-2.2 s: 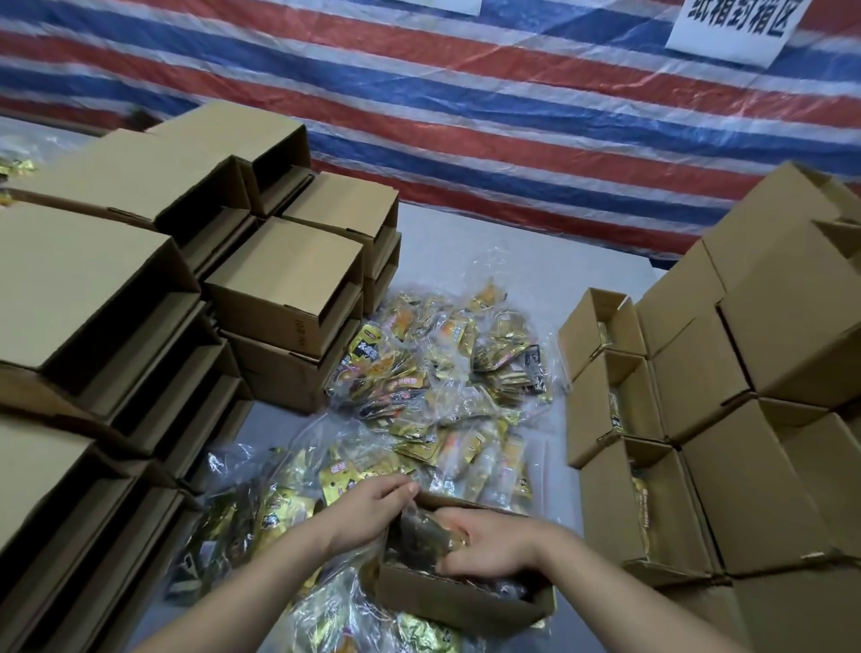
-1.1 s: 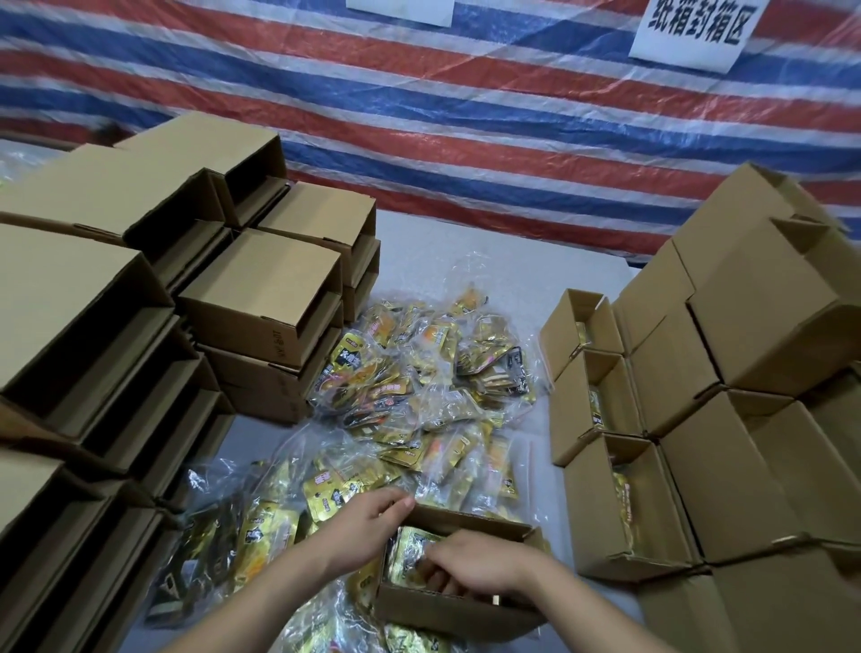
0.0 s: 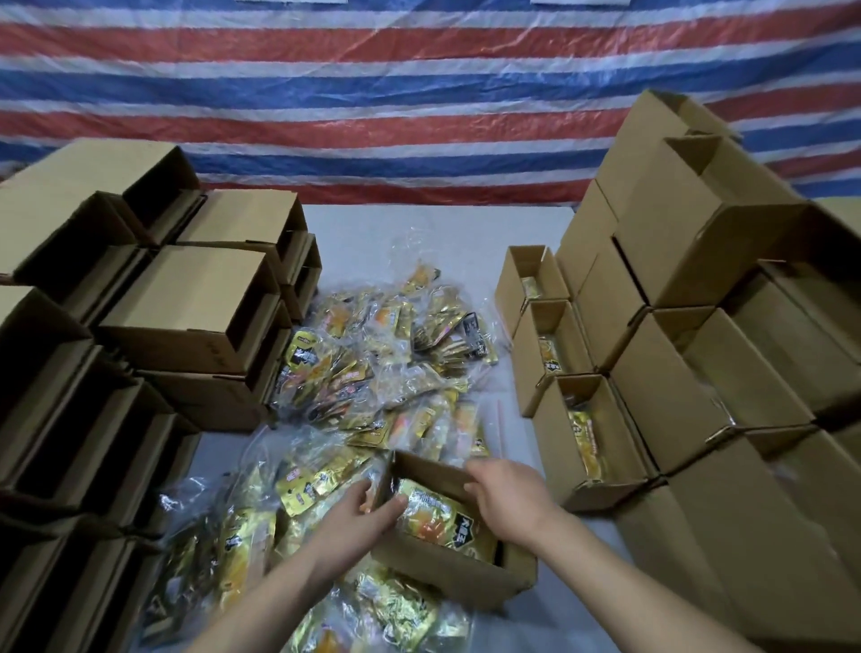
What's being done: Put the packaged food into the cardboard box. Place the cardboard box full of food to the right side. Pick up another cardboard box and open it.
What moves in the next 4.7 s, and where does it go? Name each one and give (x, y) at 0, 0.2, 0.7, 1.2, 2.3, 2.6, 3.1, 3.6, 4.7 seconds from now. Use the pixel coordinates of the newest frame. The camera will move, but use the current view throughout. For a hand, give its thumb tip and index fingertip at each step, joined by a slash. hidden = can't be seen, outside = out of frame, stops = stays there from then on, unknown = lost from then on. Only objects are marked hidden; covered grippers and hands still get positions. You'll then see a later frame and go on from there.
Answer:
small open cardboard box: (451, 532) (506, 537) (612, 620) (645, 574) (626, 534) stops
clear bag of gold snack packets: (439, 520) (499, 521) (602, 597) (638, 560) (633, 526) stops
small open cardboard box: (27, 370) (27, 370) (27, 370) (27, 370) (27, 370) (27, 370) (27, 370) outside (397, 526)
clear bag of gold snack packets: hidden hidden (533, 497) (533, 497) (521, 495) (423, 483) hidden hidden hidden
left hand: (408, 494)/(380, 474) (466, 489)/(438, 513) (576, 567)/(560, 606) (603, 523)/(608, 573) (451, 488)/(469, 474) (375, 485)/(400, 449) (181, 291)/(168, 266) outside (372, 464)/(372, 466)
right hand: (468, 481)/(473, 490) (530, 488)/(527, 491) (645, 589)/(643, 596) (679, 579)/(676, 574) (586, 529)/(583, 499) (502, 539)/(502, 506) (344, 395)/(340, 373) (139, 311)/(137, 287) (421, 467)/(429, 468)

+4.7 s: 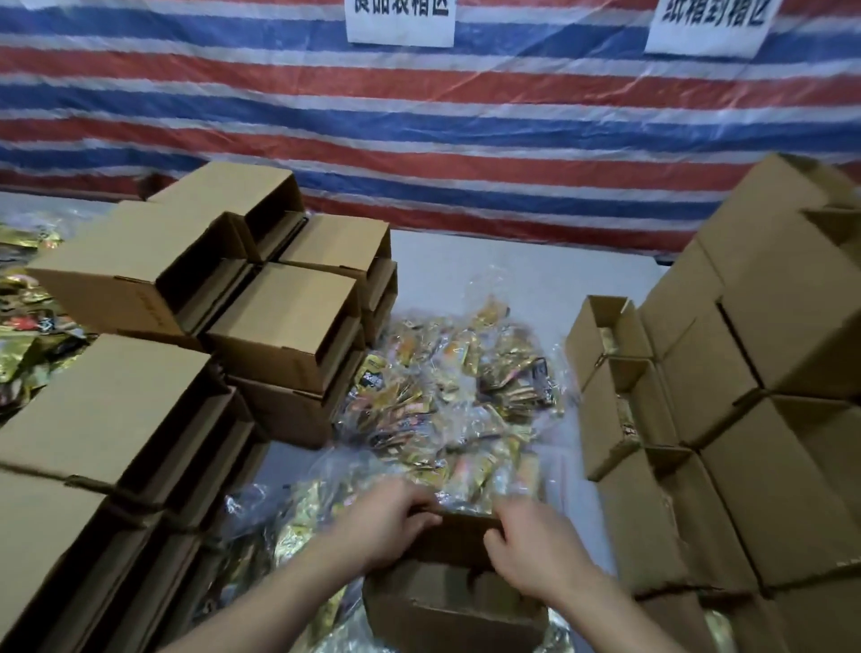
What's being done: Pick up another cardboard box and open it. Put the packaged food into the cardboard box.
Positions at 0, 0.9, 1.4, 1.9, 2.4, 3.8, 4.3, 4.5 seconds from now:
small open cardboard box: (457, 586) (453, 610) (448, 571) (467, 575) stops
clear bag of gold snack packets: hidden (490, 555) (470, 464) (485, 404) (528, 402) (521, 470) (439, 575) (440, 577)
left hand: (440, 514)/(438, 515) (458, 560)/(469, 523) (448, 447)/(444, 458) (454, 395)/(456, 406) (542, 411)/(517, 359) (431, 514)/(431, 502) (427, 504)/(426, 530) (428, 503)/(425, 531)
right hand: (490, 527)/(499, 530) (511, 588)/(510, 574) (496, 542)/(493, 541) (516, 428)/(500, 437) (533, 352)/(485, 364) (501, 477)/(493, 452) (440, 602)/(447, 562) (449, 609)/(448, 566)

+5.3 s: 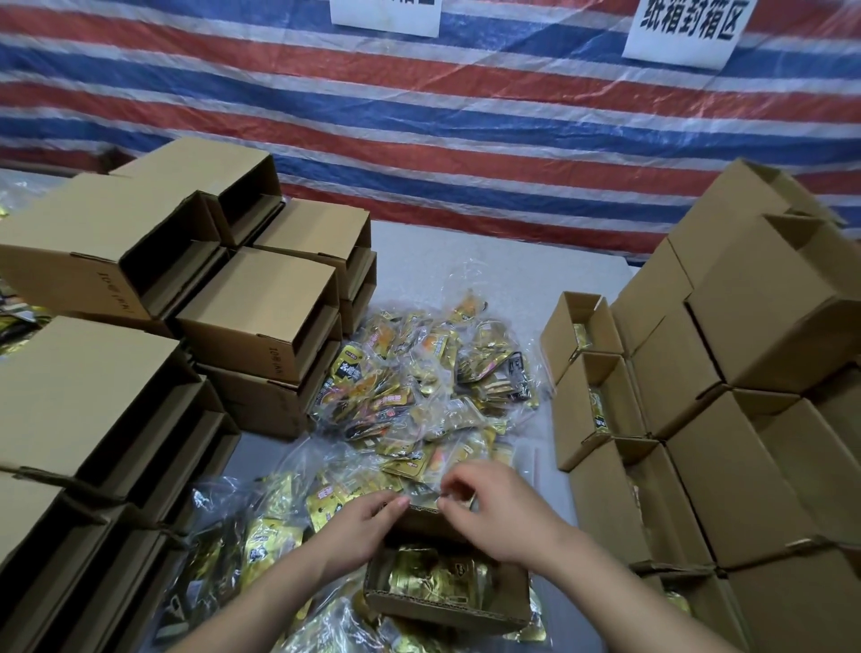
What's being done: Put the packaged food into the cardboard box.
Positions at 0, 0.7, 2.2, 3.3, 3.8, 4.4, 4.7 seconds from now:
clear bag of gold and orange snack packets: (202, 565) (202, 565) (223, 533) (483, 408) (508, 419) (536, 435) (471, 493)
left hand: (408, 496)/(412, 519) (336, 465)/(334, 437) (205, 466)/(225, 490) (466, 319)/(457, 303) (477, 360)/(491, 368) (445, 408)/(445, 413) (399, 495)/(407, 497)
right hand: (435, 501)/(437, 491) (439, 528)/(452, 516) (413, 478)/(418, 471) (464, 392)/(456, 381) (494, 392)/(472, 378) (504, 410)/(519, 386) (462, 549)/(444, 484)

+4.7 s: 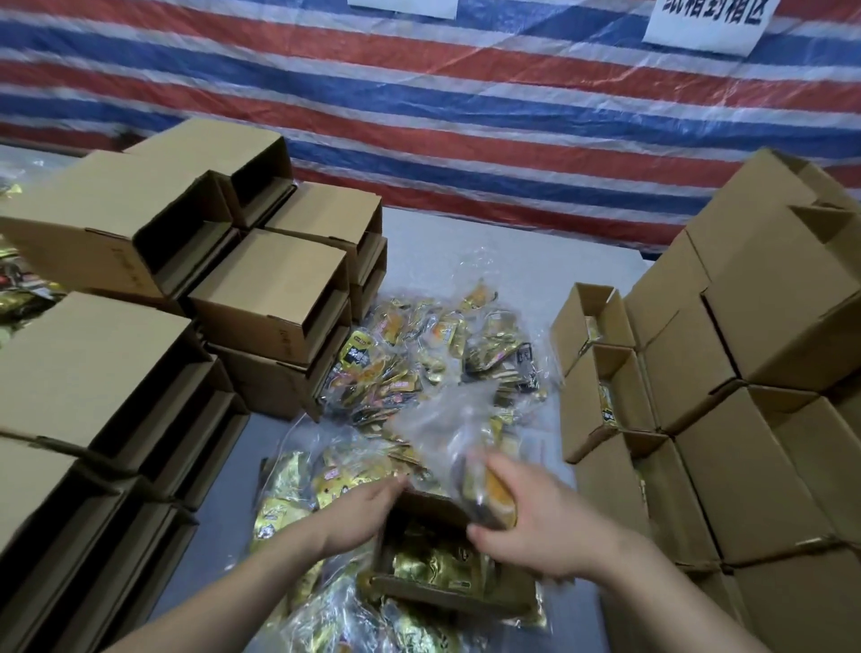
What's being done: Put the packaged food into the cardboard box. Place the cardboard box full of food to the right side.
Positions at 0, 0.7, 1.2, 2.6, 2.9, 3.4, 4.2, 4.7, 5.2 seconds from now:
small open cardboard box: (451, 559) (455, 556) (459, 558) (586, 335) (630, 279) (649, 253) (643, 261) (623, 254) (617, 267)
clear bag of gold and orange snack packets: (478, 478) (418, 550) (417, 550) (578, 352) (613, 293) (642, 256) (636, 262) (618, 243) (618, 252)
left hand: (405, 478)/(412, 481) (410, 474)/(418, 504) (414, 475)/(421, 503) (591, 341)/(551, 334) (591, 290)/(576, 283) (627, 264)/(623, 273) (635, 246)/(606, 267) (561, 275)/(557, 294) (532, 294)/(534, 311)
right hand: (467, 532)/(451, 468) (426, 581)/(422, 533) (421, 548)/(418, 556) (615, 339)/(613, 342) (654, 285)/(651, 285) (674, 259)/(673, 253) (667, 263)/(672, 261) (614, 259)/(619, 253) (591, 287)/(608, 280)

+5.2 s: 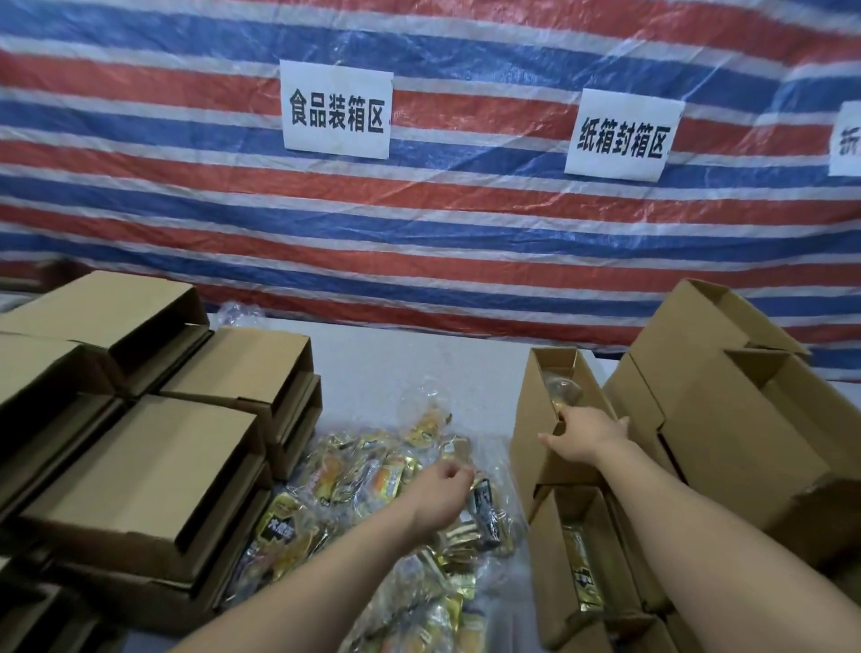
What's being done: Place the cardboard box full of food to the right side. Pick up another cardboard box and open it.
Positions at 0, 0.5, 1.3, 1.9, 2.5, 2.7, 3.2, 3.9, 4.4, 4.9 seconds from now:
clear bag of gold and orange snack packets: (562, 393) (574, 393) (580, 393) (574, 393) (561, 392) stops
small open cardboard box: (40, 411) (40, 411) (40, 411) (40, 411) (40, 411) (40, 411) (40, 411) outside (280, 502) outside
left hand: (470, 461)/(475, 481) (474, 465)/(478, 483) (468, 480)/(470, 501) (464, 480)/(465, 502) (430, 455)/(434, 471) (412, 446)/(413, 458) (231, 389)/(233, 372) outside (199, 427)/(221, 411) outside
right hand: (541, 430)/(558, 416) (561, 422)/(575, 432) (565, 417)/(578, 428) (553, 414)/(574, 405) (545, 415)/(563, 401) (539, 411)/(560, 394) (352, 370)/(372, 337) (122, 385)/(152, 317) (290, 424)/(308, 435) outside

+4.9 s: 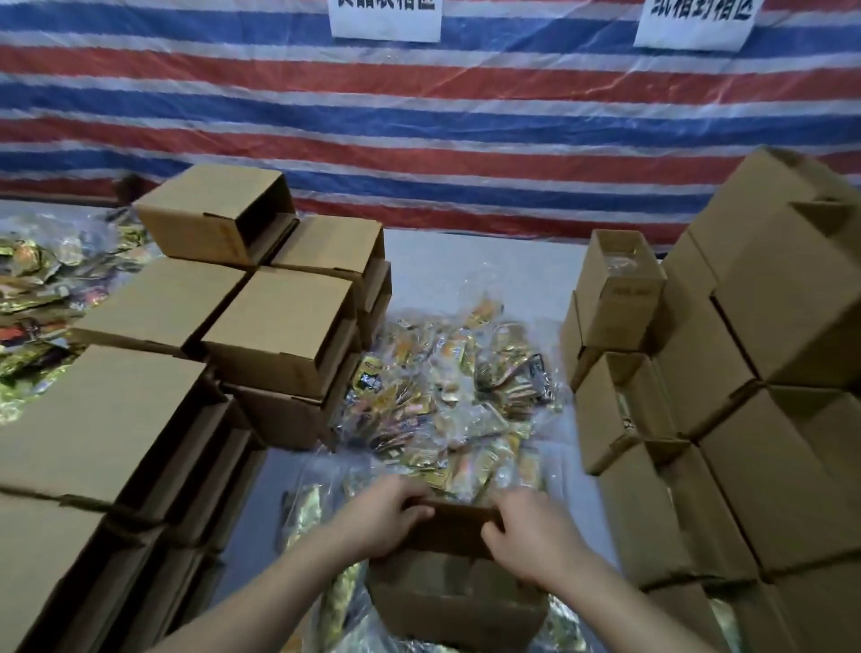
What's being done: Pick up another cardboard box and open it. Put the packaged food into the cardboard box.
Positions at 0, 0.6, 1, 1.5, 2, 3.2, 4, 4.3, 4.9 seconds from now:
clear bag of gold snack packets: (471, 425) (471, 425) (477, 414) (479, 416) (501, 394) (552, 354) (437, 606) (417, 591) (419, 589)
left hand: (432, 506)/(432, 511) (437, 433)/(422, 430) (469, 450)/(449, 396) (468, 432)/(450, 405) (480, 382)/(490, 376) (524, 339)/(498, 280) (410, 505)/(408, 542) (407, 509)/(399, 548) (413, 510)/(411, 550)
right hand: (484, 517)/(489, 523) (470, 538)/(489, 531) (484, 494)/(498, 502) (510, 427)/(514, 461) (528, 381)/(489, 395) (601, 297)/(511, 297) (412, 595)/(456, 596) (411, 609)/(428, 576) (419, 604)/(443, 612)

